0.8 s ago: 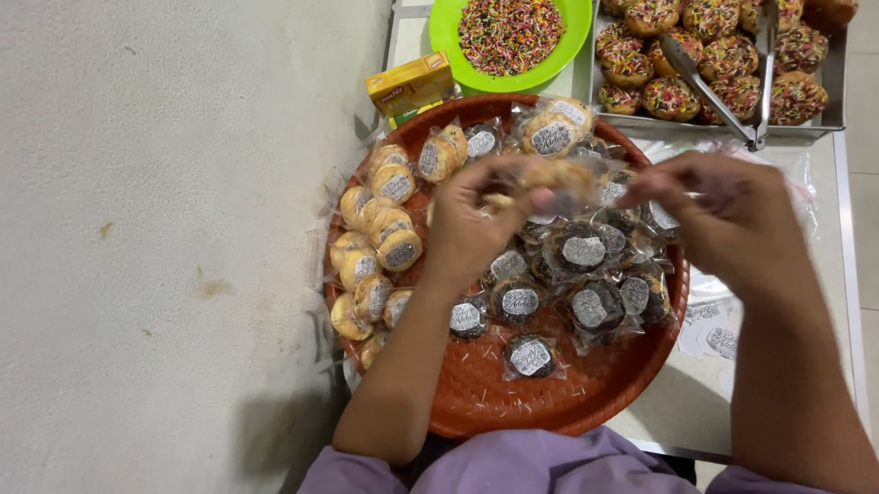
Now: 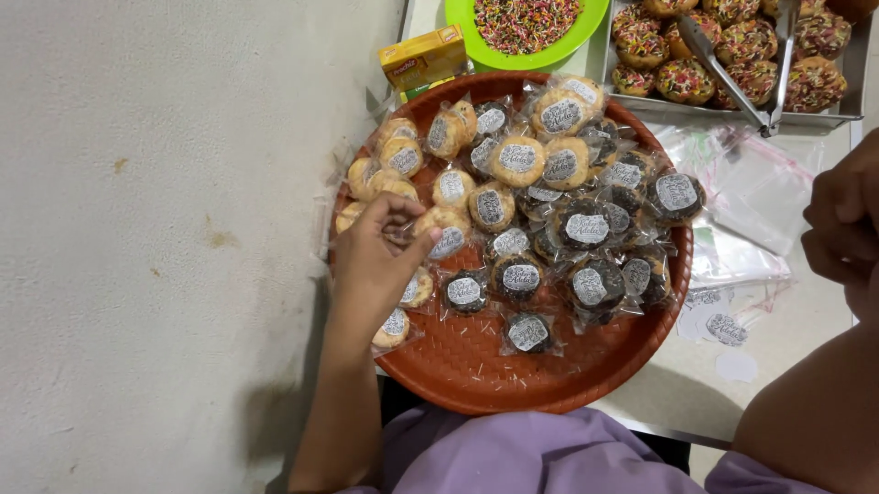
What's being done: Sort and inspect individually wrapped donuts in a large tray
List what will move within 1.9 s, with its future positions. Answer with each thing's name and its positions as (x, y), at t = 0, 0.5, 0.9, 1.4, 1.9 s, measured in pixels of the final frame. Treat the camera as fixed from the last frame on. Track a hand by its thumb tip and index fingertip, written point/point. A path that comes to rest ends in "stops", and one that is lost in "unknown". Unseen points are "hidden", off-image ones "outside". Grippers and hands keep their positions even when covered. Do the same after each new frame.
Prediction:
wrapped golden donut with label: (444, 233) (464, 155) (456, 167) (456, 167) hidden
wrapped golden donut with label: (407, 220) (407, 220) (407, 220) (407, 220) (525, 205)
left hand: (438, 231)/(424, 216) (448, 165)/(441, 132) (402, 200)/(386, 165) (377, 201)/(382, 210) (502, 204)/(525, 187)
right hand: outside/(844, 220) (822, 156)/(819, 217) (837, 150)/(812, 205) (789, 148)/(771, 211) (608, 220)/(632, 199)

